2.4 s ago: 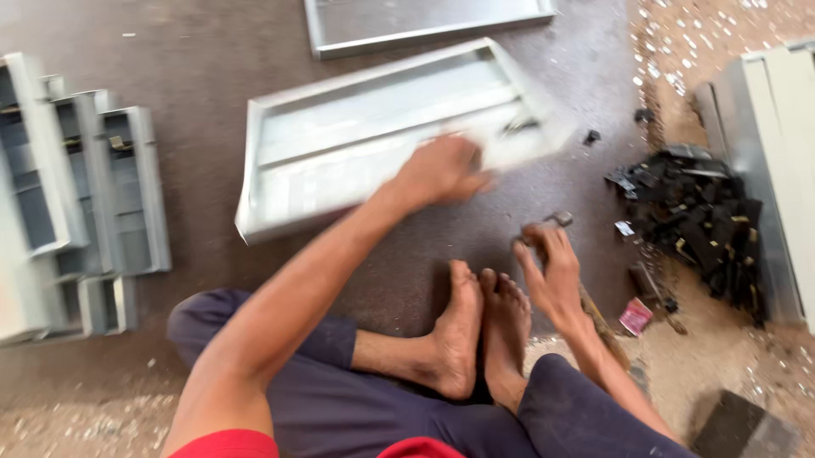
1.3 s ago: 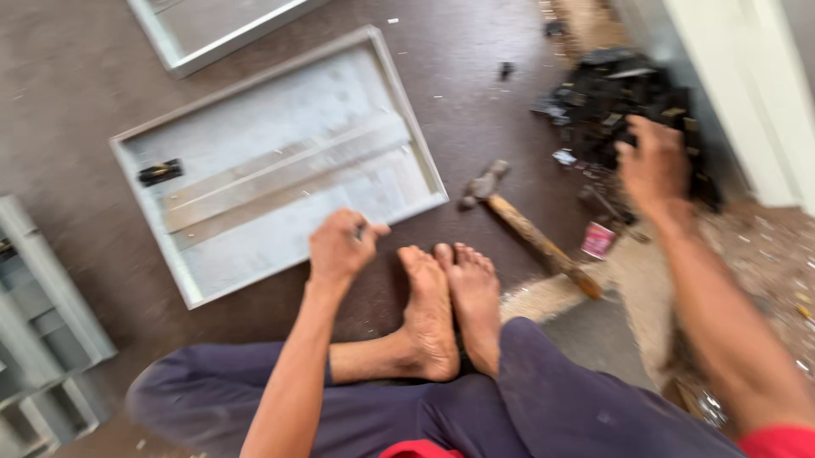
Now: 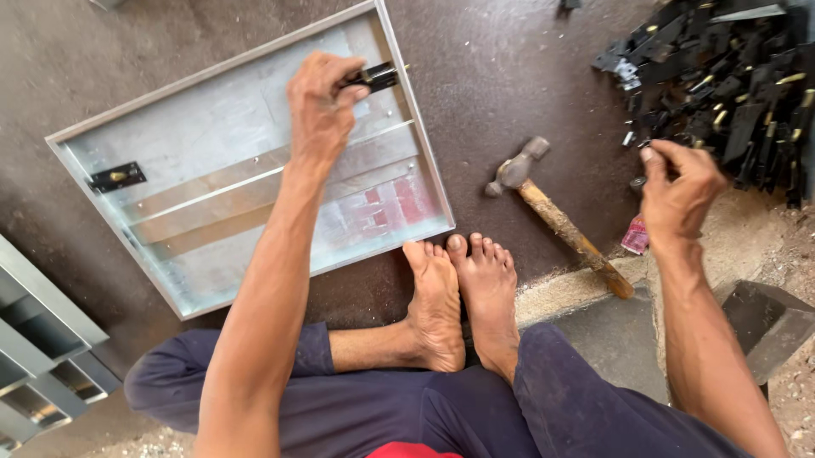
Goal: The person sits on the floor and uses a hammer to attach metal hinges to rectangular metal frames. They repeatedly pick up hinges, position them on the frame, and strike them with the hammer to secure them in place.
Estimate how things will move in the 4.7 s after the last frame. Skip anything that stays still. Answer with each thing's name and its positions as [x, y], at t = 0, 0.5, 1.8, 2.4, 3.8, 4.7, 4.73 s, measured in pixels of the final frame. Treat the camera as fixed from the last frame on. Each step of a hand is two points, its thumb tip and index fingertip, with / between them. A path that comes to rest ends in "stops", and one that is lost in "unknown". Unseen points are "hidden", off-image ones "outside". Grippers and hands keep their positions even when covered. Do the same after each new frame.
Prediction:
wooden-handled hammer: [559, 220] [559, 220] [559, 220] [506, 123] outside [643, 75] [706, 55]
black hinge with brass pin: [373, 79] [376, 66] [412, 65] [406, 70] [436, 64] stops
thin steel rod punch: [657, 209] [657, 209] [657, 209] [657, 209] hidden [444, 23] [447, 18]
left hand: [361, 90]/[360, 68] [373, 89]/[365, 73] [401, 78]/[396, 63] [413, 73]/[401, 60] [706, 210]/[699, 211] [432, 32]/[435, 10] [433, 33]/[437, 10]
right hand: [644, 157]/[652, 150] [547, 98]/[545, 96] [541, 226]/[573, 198] [520, 179]/[525, 190] [801, 218]/[747, 233] [621, 168]/[601, 186] [641, 164]/[612, 182]

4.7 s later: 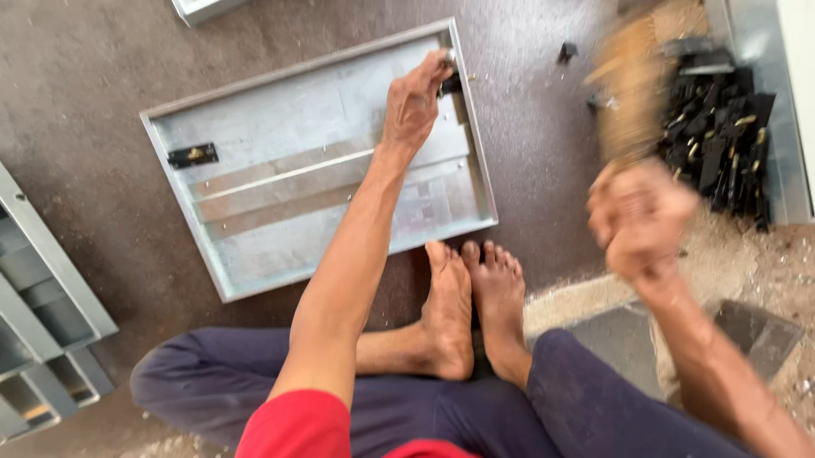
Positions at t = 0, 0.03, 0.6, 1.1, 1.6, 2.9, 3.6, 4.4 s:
rectangular silver metal frame with red markings: [325, 160] [325, 160] [325, 160] [325, 160] [325, 160] [325, 160] [325, 160] [346, 146]
wooden-handled hammer: [630, 102] [683, 84] [542, 99] [785, 166] [663, 157] [534, 126] [591, 274] [591, 274]
thick cylindrical steel punch: hidden hidden hidden hidden [565, 130] [458, 71] [627, 165] [627, 165]
thin steel rod punch: [448, 59] [451, 54] [435, 33] [669, 214] stops
left hand: [438, 66]/[442, 46] [439, 67]/[444, 46] [440, 56]/[447, 45] [630, 210]/[656, 203] [562, 137]/[568, 113] [446, 72]/[450, 51] [431, 100]/[421, 79] [364, 217]/[333, 221]
right hand: [615, 181]/[597, 199] [634, 176]/[608, 194] [562, 159]/[569, 190] [753, 234]/[717, 257] [656, 212]/[635, 236] [558, 173]/[552, 183] [648, 190]/[653, 193] [473, 125]/[470, 115]

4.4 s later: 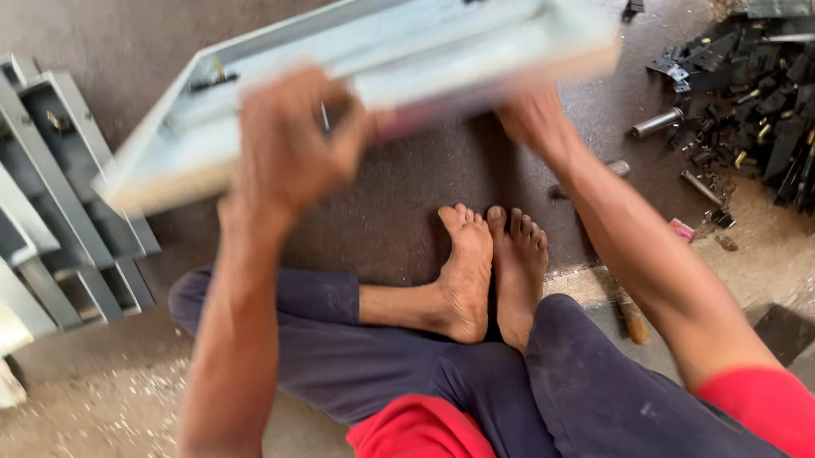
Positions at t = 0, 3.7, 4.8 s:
rectangular silver metal frame with red markings: [376, 83] [378, 124] [131, 210]
wooden-handled hammer: [609, 248] [563, 152] [580, 138]
black hinge with brass pin: hidden [495, 43] [213, 124]
left hand: [380, 120]/[353, 124] [473, 43]/outside [151, 257]/[153, 241]
right hand: [501, 87]/[499, 76] [571, 202]/[575, 210] [348, 254]/[330, 234]

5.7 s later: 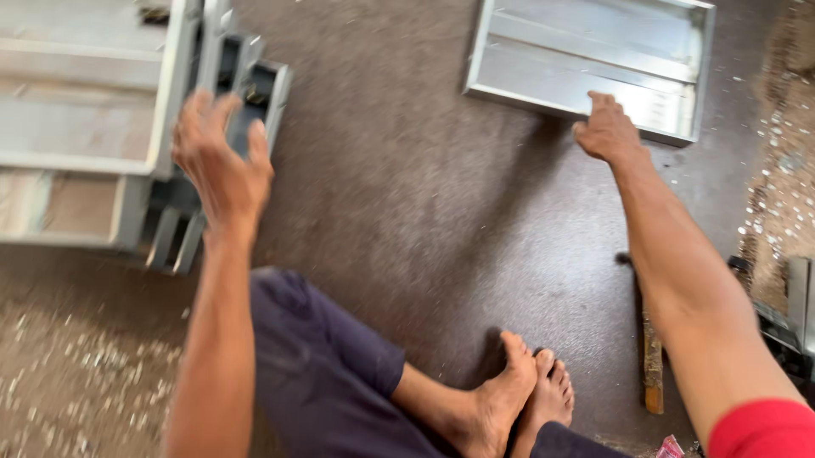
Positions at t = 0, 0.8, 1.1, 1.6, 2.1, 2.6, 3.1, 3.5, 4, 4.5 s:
rectangular silver metal frame: [590, 61] [503, 182] [525, 178] [525, 178] [525, 178] [525, 178] [525, 178] [492, 162] [484, 173] [484, 173]
wooden-handled hammer: [651, 337] [651, 337] [651, 337] [651, 337] [651, 337] [651, 337] [651, 337] [651, 337] [651, 337] [644, 304]
black hinge with brass pin: hidden hidden hidden [663, 292] [539, 243] [536, 237] [584, 236] [586, 233] [606, 240] [599, 236]
left hand: [264, 132]/[246, 107] [541, 274]/[525, 254] [528, 288]/[507, 276] [640, 296]/[636, 275] [516, 251]/[525, 234] [516, 234]/[521, 234] [558, 236]/[564, 229] [562, 238]/[567, 228] [579, 244]/[582, 232] [574, 241]/[567, 239]
right hand: [578, 128]/[588, 97] [711, 238]/[703, 220] [780, 306]/[779, 273] [690, 312]/[689, 311] [719, 354]/[720, 357] [720, 335]/[718, 330] [608, 242]/[614, 227] [580, 250]/[588, 260] [663, 286]/[686, 285] [647, 342]/[639, 350]

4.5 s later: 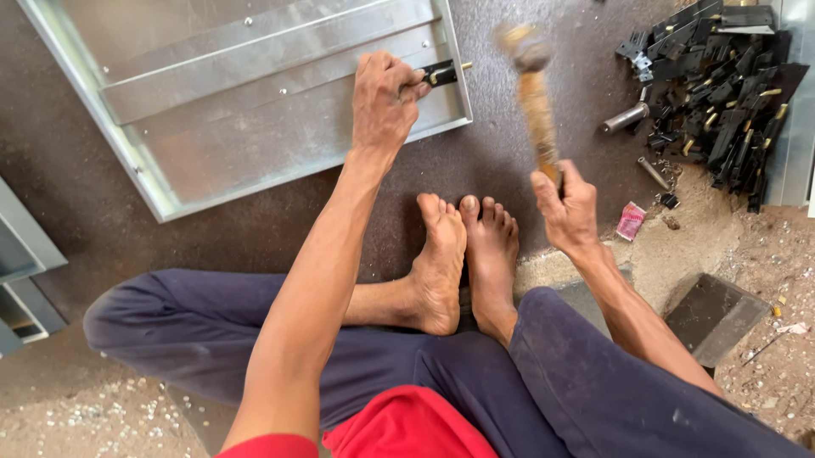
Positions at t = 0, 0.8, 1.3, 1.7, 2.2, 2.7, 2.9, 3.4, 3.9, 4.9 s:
wooden-handled hammer: [539, 121] [547, 179] [578, 243] [567, 222] [575, 134] [542, 134] [547, 151] [584, 239] [524, 170] [540, 151]
thick cylindrical steel punch: [625, 118] [625, 118] [625, 118] [625, 118] [625, 118] [625, 118] [625, 118] [623, 108] [421, 52] [429, 59]
thin steel rod punch: [653, 173] [653, 173] [655, 117] [657, 56] [432, 55] [434, 52] [424, 36] [642, 169] stops
left hand: [426, 89]/[417, 91] [437, 94]/[434, 74] [664, 176]/[654, 180] [597, 96]/[620, 75] [427, 64]/[432, 44] [421, 67]/[432, 43] [430, 57]/[431, 47] [607, 126]/[612, 111] [420, 65]/[425, 35] [427, 63]/[433, 35]
right hand: [536, 176]/[538, 183] [544, 218]/[546, 230] [568, 268]/[565, 276] [568, 261]/[569, 277] [583, 203]/[569, 213] [535, 177]/[545, 191] [551, 200]/[554, 218] [578, 281]/[573, 303] [538, 209]/[540, 233] [539, 191]/[546, 213]

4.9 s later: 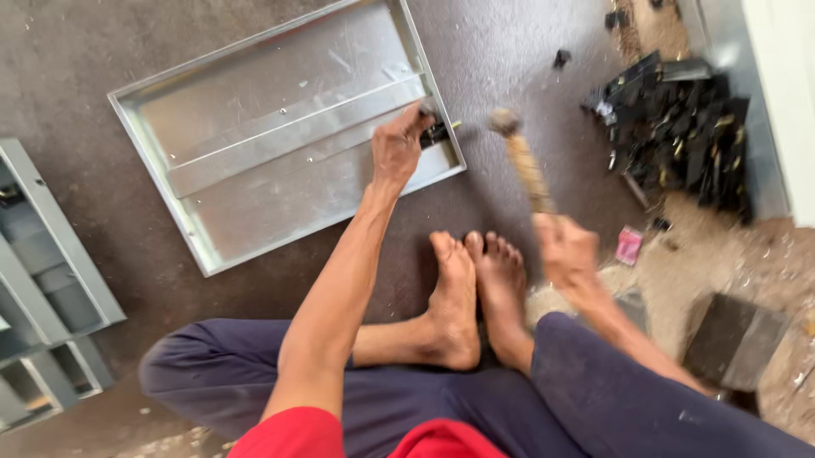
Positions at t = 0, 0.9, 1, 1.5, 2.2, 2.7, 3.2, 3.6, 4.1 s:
rectangular silver metal frame: [293, 130] [293, 130] [293, 130] [293, 130] [291, 132] [286, 137] [288, 147] stops
wooden-handled hammer: [530, 178] [567, 228] [567, 228] [567, 228] [567, 228] [567, 228] [530, 191] [466, 175] [481, 169]
black hinge with brass pin: [433, 135] [433, 135] [433, 135] [431, 127] [422, 112] stops
thick cylindrical steel punch: [424, 113] [512, 236] [512, 236] [512, 236] [512, 236] [512, 236] [512, 236] hidden hidden
left hand: [422, 117]/[425, 95] [400, 193]/[380, 181] [400, 194]/[382, 186] [421, 141]/[413, 123] [405, 184]/[391, 180] [406, 179]/[391, 171] [406, 182]/[394, 175] stops
right hand: [536, 214]/[546, 235] [611, 149]/[614, 155] [616, 146]/[620, 157] [508, 193]/[508, 185] [464, 200]/[462, 191] [533, 234]/[558, 203] [545, 243]/[549, 235] [494, 214]/[501, 224] [500, 214]/[513, 228]

